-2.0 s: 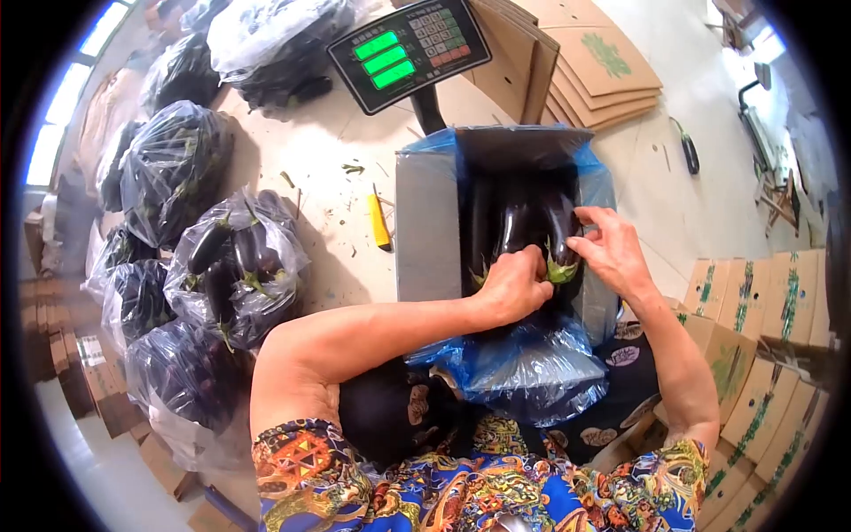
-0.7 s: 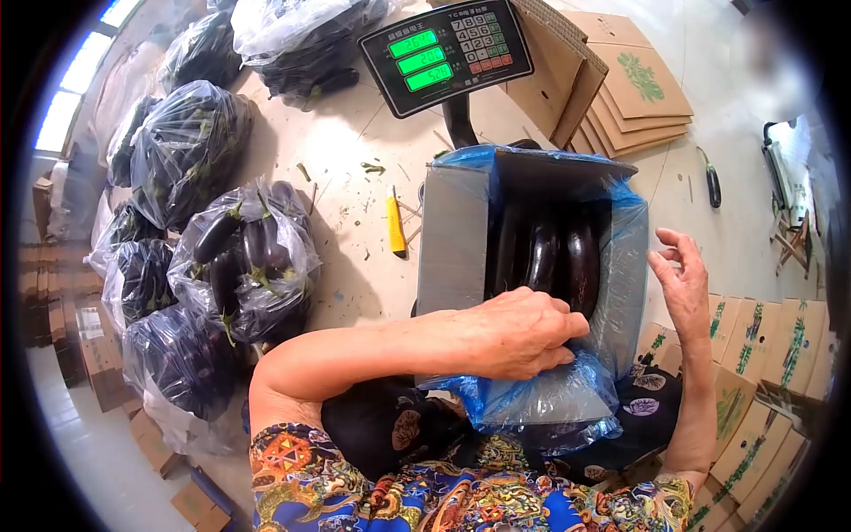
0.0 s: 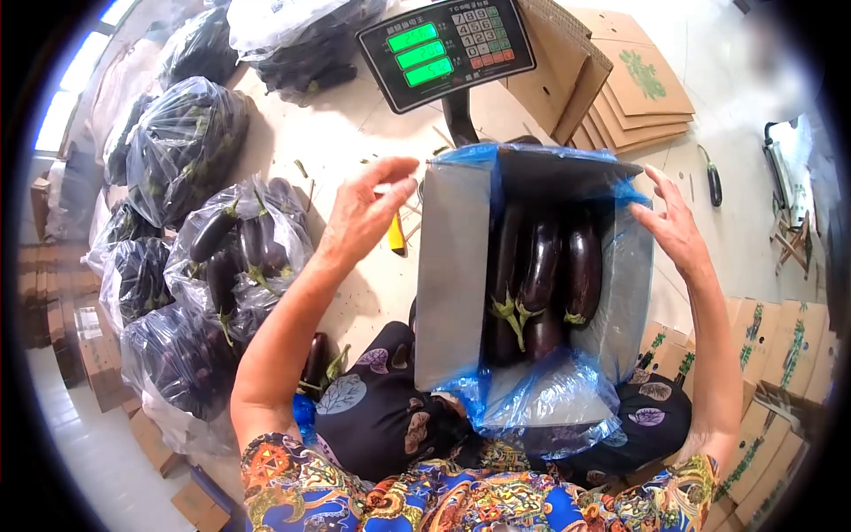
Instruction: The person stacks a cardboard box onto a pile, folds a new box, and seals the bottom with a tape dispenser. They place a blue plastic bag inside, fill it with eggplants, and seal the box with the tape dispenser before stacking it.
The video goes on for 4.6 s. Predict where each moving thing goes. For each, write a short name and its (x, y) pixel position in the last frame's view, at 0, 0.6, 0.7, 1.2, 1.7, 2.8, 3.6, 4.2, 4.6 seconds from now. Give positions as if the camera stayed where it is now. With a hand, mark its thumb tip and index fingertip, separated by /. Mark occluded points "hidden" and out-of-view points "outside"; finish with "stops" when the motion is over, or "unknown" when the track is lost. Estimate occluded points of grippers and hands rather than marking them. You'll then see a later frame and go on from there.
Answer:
cardboard box: (532, 277) (546, 283) (563, 274) (591, 248) (549, 285) stops
blue plastic liner bag: (545, 332) (545, 332) (545, 332) (545, 332) (550, 355) (591, 363) (585, 300) (570, 303) (556, 334)
slender long-stemmed eggplant: hidden (346, 389) (346, 389) (346, 389) (335, 366) (561, 358) (531, 364) stops
left hand: (411, 183)/(414, 168) (288, 304)/(292, 297) (284, 341)/(287, 336) (324, 408)/(321, 406) (346, 373)/(330, 363) (532, 374)/(566, 337) (511, 164)/(518, 124) (476, 166)/(470, 165) (457, 207)/(444, 153)
right hand: (639, 207)/(648, 168) (662, 188)/(661, 170) (664, 174)/(666, 156) (692, 172)/(691, 161) (539, 430)/(539, 395) (566, 441)/(568, 436) (664, 206)/(675, 169) (675, 209)/(674, 200) (637, 358)/(654, 333)

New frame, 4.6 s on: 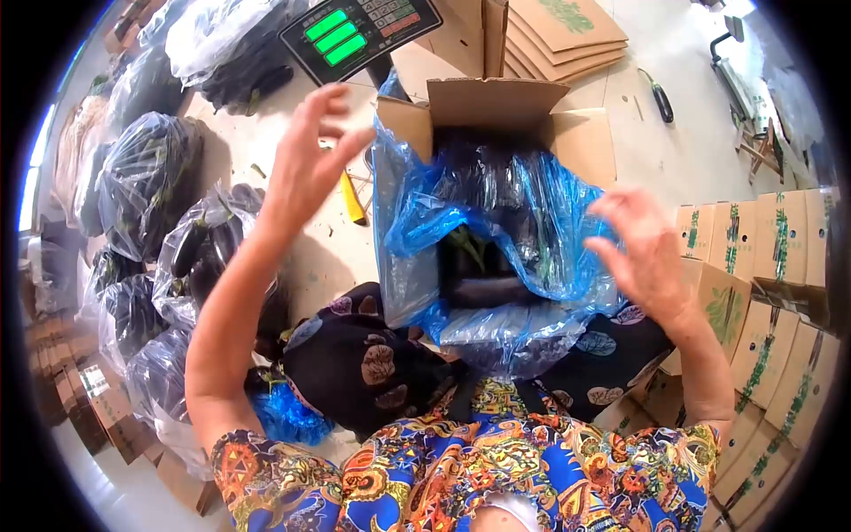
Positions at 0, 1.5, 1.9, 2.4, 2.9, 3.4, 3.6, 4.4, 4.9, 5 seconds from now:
blue plastic liner bag: (499, 239) (504, 249) (494, 249) (505, 250) (491, 231) (495, 226) (491, 226) (493, 243) (519, 207) (519, 207)
left hand: (374, 144)/(356, 104) (503, 177)/(487, 180) (400, 301)/(454, 252) (529, 217)/(523, 197) (438, 193)/(446, 185) (511, 225)/(523, 212) (503, 246)/(514, 238) (486, 184)/(498, 147) (494, 230)/(512, 172) (497, 229)/(508, 172)
right hand: (591, 249)/(599, 217) (486, 271)/(479, 236) (563, 244)/(550, 202) (453, 289)/(449, 256) (537, 264)/(524, 263) (492, 193)/(476, 186) (493, 212)/(479, 206) (502, 250)/(485, 240) (509, 327)/(507, 291) (509, 296)/(519, 271)

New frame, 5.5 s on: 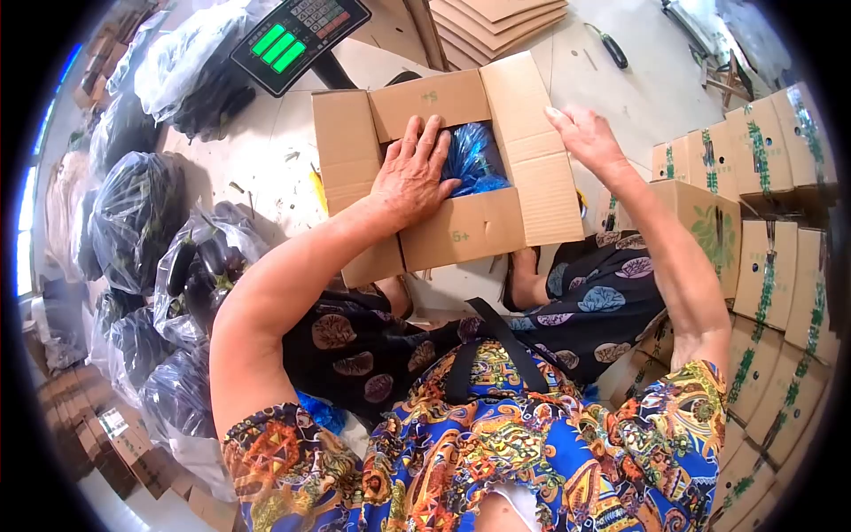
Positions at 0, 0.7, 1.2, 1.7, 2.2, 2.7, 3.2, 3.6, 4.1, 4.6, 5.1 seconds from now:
yellow tape dispenser: (565, 199) (565, 199) (565, 199) (565, 199) (562, 208) (618, 113) (555, 71) (441, 126) (406, 142) (429, 144) (425, 149)
left hand: (452, 182)/(444, 134) (417, 106)/(382, 73) (440, 112)/(436, 75) (437, 106)/(437, 73) (439, 101)/(441, 65) (447, 102)/(440, 68) (451, 90)/(442, 76) (364, 70)/(388, 71) (364, 131)/(372, 141) (320, 170)/(329, 182) (392, 169)/(387, 172)
right hand: (529, 125)/(540, 114) (476, 164)/(495, 134) (522, 164)/(527, 166) (555, 249)/(537, 245) (579, 216)/(580, 199) (619, 145)/(613, 112) (530, 126)/(540, 70) (449, 165)/(456, 112) (429, 169)/(431, 122) (467, 167)/(463, 124) (464, 166)/(453, 124)

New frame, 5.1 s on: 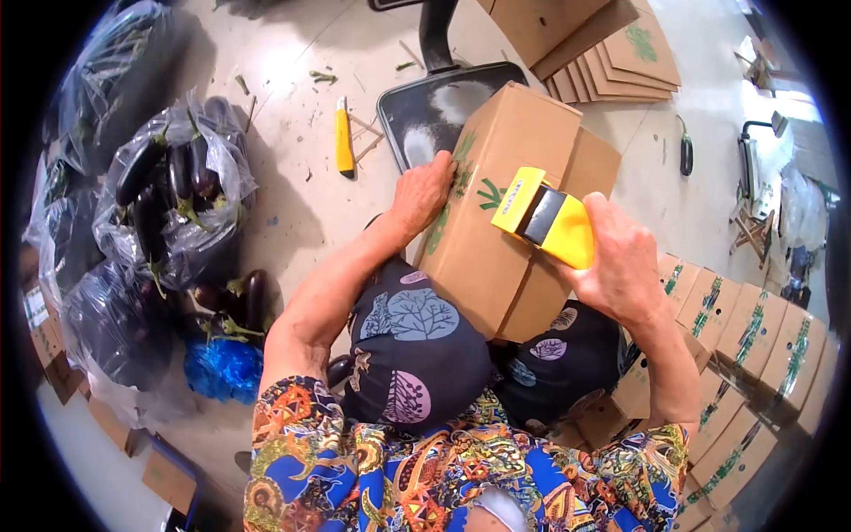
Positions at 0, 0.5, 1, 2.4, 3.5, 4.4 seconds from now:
cardboard box: (512, 213) (546, 225) (558, 222) (511, 199) (514, 188) (497, 190)
yellow tape dispenser: (543, 217) (535, 217) (535, 226) (567, 215) (564, 241) (551, 206)
left hand: (451, 169)/(443, 168) (572, 147)/(572, 105) (568, 156)/(567, 120) (450, 120)/(469, 138) (466, 112)/(466, 133) (476, 95)/(460, 89)
right hand: (565, 254)/(587, 211) (567, 261)/(591, 216) (569, 266)/(591, 219) (596, 250)/(619, 219) (560, 256)/(583, 235) (578, 250)/(600, 213)

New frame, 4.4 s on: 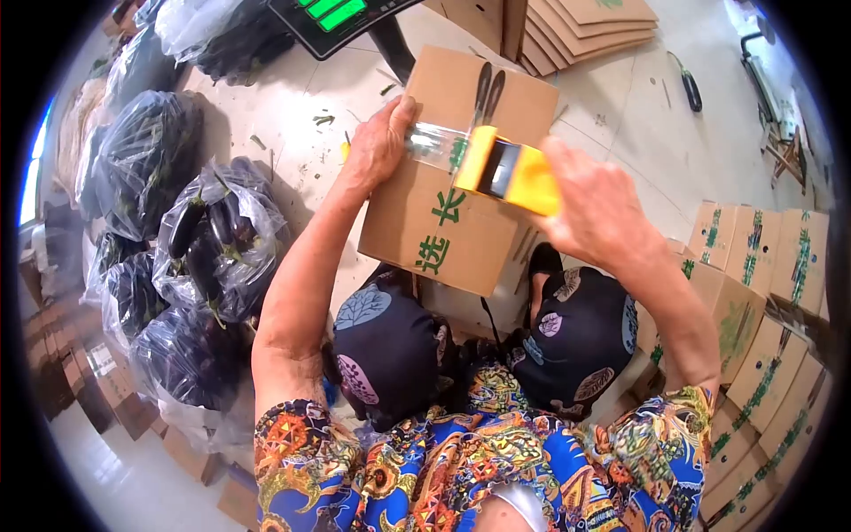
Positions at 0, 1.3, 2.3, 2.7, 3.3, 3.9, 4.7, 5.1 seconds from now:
cardboard box: (455, 173) (522, 186) (525, 228) (460, 178) (494, 171) (503, 170) stops
yellow tape dispenser: (508, 172) (675, 151) (577, 158) (587, 147) (620, 198) (530, 143) (499, 149) (483, 148)
left hand: (410, 99)/(409, 98) (541, 162)/(526, 103) (426, 229)/(448, 245) (351, 161)/(367, 169) (412, 90)/(398, 71) (418, 120)/(457, 134) (362, 132)/(374, 140) (292, 152)/(301, 163)
right hand: (547, 206)/(553, 162) (674, 142)/(665, 144) (560, 150)/(557, 144) (591, 143)/(571, 129) (609, 222)/(617, 166) (504, 193)/(525, 123) (485, 197)/(503, 134) (477, 185)/(475, 125)

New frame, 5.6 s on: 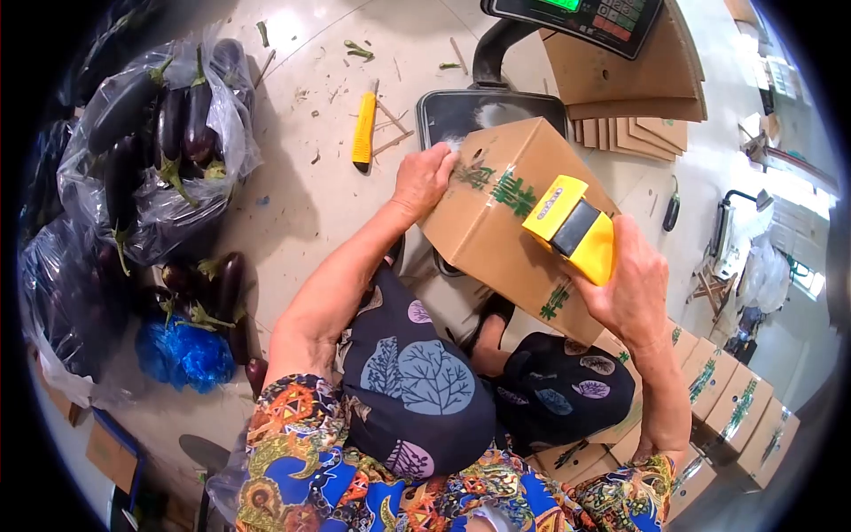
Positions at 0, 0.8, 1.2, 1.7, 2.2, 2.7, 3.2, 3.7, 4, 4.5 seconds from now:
cardboard box: (519, 226) (529, 229) (543, 236) (568, 253) (578, 266) (580, 265) (572, 270) (540, 241) (603, 253) (618, 438)
yellow tape dispenser: (572, 229) (575, 231) (588, 251) (608, 292) (550, 291) (533, 277) (561, 312) (561, 312) (561, 312) hidden
left hand: (452, 157)/(444, 161) (537, 124)/(533, 117) (557, 147)/(544, 104) (559, 143)/(543, 104) (561, 133)/(547, 96) (561, 134)/(552, 97) (544, 129)/(534, 103) (547, 145)/(539, 135) (588, 195)/(579, 187) (665, 393)/(664, 385)
right hand: (577, 267)/(610, 235) (587, 273)/(617, 238) (625, 306)/(654, 277) (620, 321)/(645, 305) (565, 310)/(590, 301) (553, 300)/(564, 290) (575, 278)/(574, 267) (570, 252)/(548, 233) (625, 313)/(607, 286) (662, 497)/(664, 472)

